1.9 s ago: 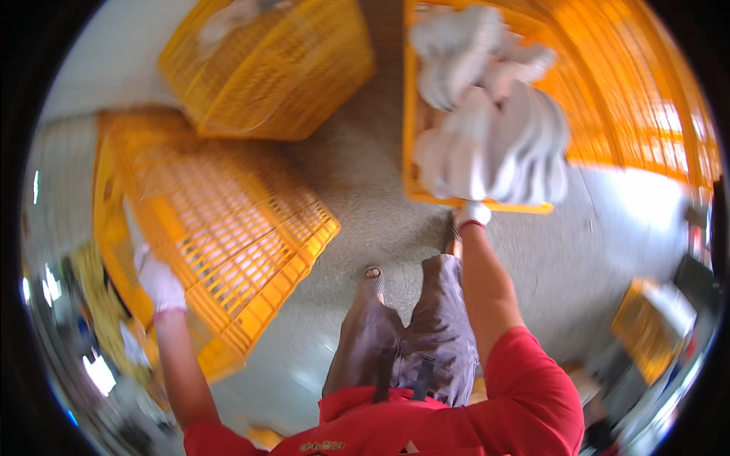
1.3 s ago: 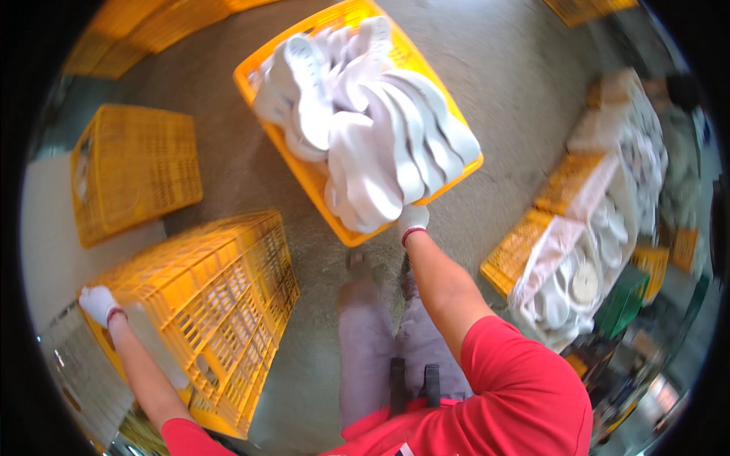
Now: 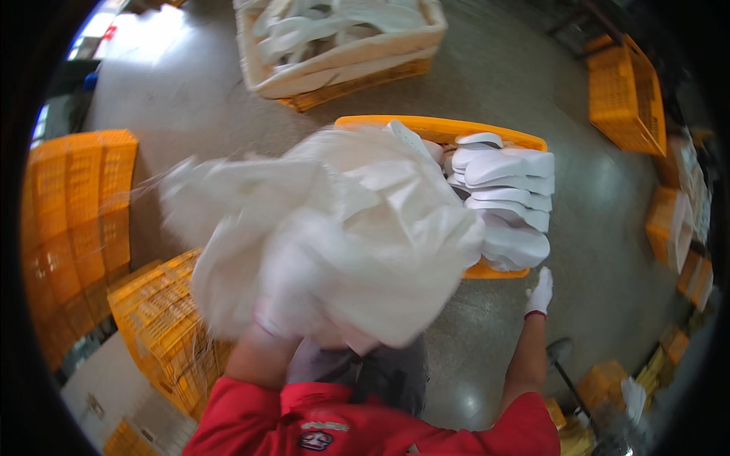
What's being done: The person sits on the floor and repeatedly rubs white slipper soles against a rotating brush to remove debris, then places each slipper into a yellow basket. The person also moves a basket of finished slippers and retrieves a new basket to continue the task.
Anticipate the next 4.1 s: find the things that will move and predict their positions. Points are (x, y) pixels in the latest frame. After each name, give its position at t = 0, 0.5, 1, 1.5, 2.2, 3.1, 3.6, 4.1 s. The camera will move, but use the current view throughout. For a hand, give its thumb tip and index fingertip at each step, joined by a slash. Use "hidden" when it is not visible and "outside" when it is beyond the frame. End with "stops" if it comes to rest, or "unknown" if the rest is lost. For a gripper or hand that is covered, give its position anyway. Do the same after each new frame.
yellow basket of white soles: (473, 194) (435, 181) (513, 194) (656, 88) hidden outside stops
white cloth liner bag: (331, 234) (299, 158) (326, 142) outside hidden hidden hidden outside
left hand: (337, 236)/(347, 222) (318, 178)/(318, 169) (346, 150)/(345, 134) outside unknown
right hand: (546, 261)/(545, 263) (524, 225)/(514, 219) (558, 236)/(553, 229) (665, 179)/(657, 169) unknown

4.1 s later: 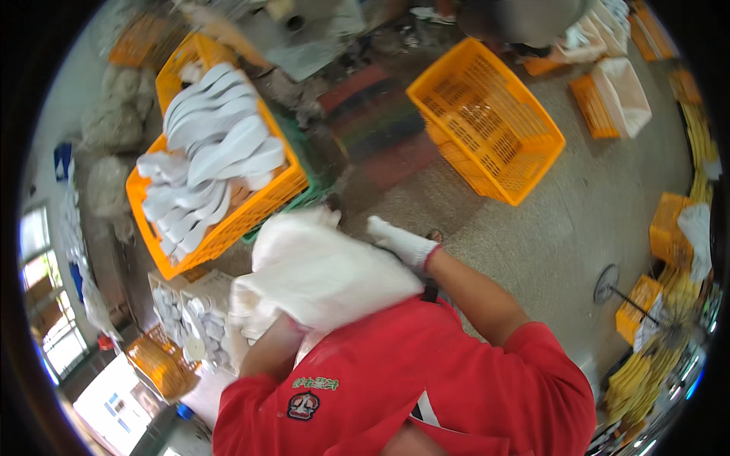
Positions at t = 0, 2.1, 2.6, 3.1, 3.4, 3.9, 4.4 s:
white cloth liner bag: (319, 274) (498, 148) (474, 132) (492, 116) (493, 123) (486, 124) (493, 135)
empty yellow basket: (487, 120) (487, 120) (487, 120) (487, 120) (434, 112) (475, 125) (490, 140)
left hand: (311, 280)/(314, 277) (475, 83)/(474, 84) (436, 26)/(426, 23) (464, 63)/(464, 50) (425, 104)/(419, 100) (407, 84)/(410, 74) (411, 95)/(405, 96)
right hand: (384, 226)/(372, 237) (558, 163)/(552, 161) (565, 151)/(565, 155) (548, 167)/(557, 163) (485, 214)/(485, 211) (487, 183)/(487, 187) (540, 199)/(535, 206)

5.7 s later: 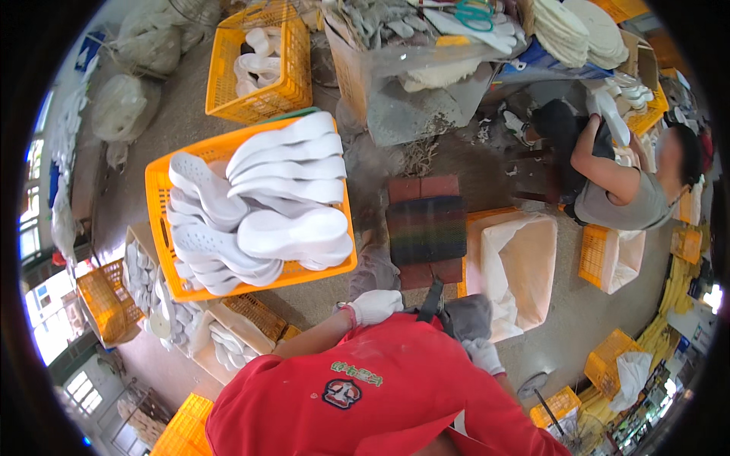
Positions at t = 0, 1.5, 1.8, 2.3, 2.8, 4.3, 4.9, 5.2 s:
yellow basket of white soles: (253, 207) (253, 207) (253, 207) (260, 192) (246, 169) (272, 153) stops
white slipper sole: (292, 233) (292, 233) (292, 233) (292, 233) (308, 171) (471, 116) (478, 89) (461, 84)
left hand: (397, 306)/(394, 306) (415, 199)/(405, 191) (282, 290)/(270, 312) (270, 252)/(255, 255) (262, 219)/(247, 230) (443, 107)/(448, 105) (449, 73)/(458, 70) (426, 74)/(431, 70)
right hand: (464, 344)/(468, 354) (444, 161)/(443, 156) (385, 169)/(374, 162) (320, 178)/(317, 165) (337, 195)/(333, 169) (499, 138)/(502, 128) (477, 108)/(494, 86) (460, 90)/(467, 73)

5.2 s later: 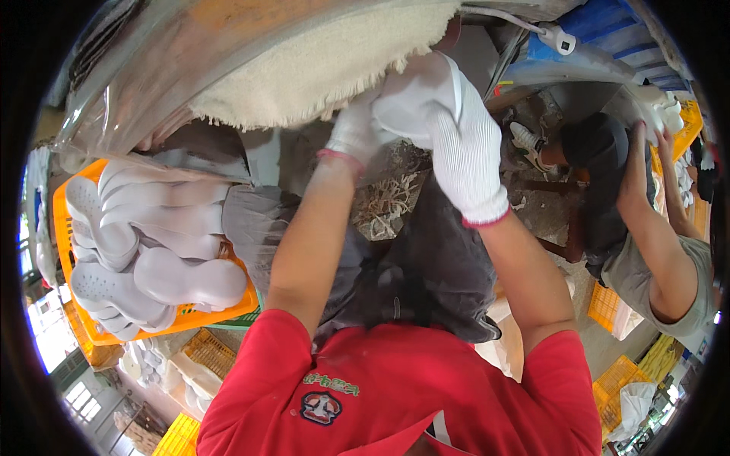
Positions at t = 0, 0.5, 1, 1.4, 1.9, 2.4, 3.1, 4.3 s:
white slipper sole: (420, 100) (373, 166) (472, 123) (450, 88) (373, 151) (389, 142) (295, 128) (295, 183)
left hand: (376, 81)/(389, 74) (392, 158)/(393, 127) (423, 84)/(444, 93) (413, 83)/(405, 63) (380, 140)/(376, 116) (408, 104)/(421, 103) (358, 118)/(349, 98) (342, 124)/(362, 111)
right hand: (428, 112)/(444, 73) (410, 88)/(417, 84) (467, 167)/(532, 114) (434, 105)/(487, 74) (429, 78)/(424, 69) (435, 177)/(423, 160) (342, 137)/(349, 125) (310, 168)/(329, 136)

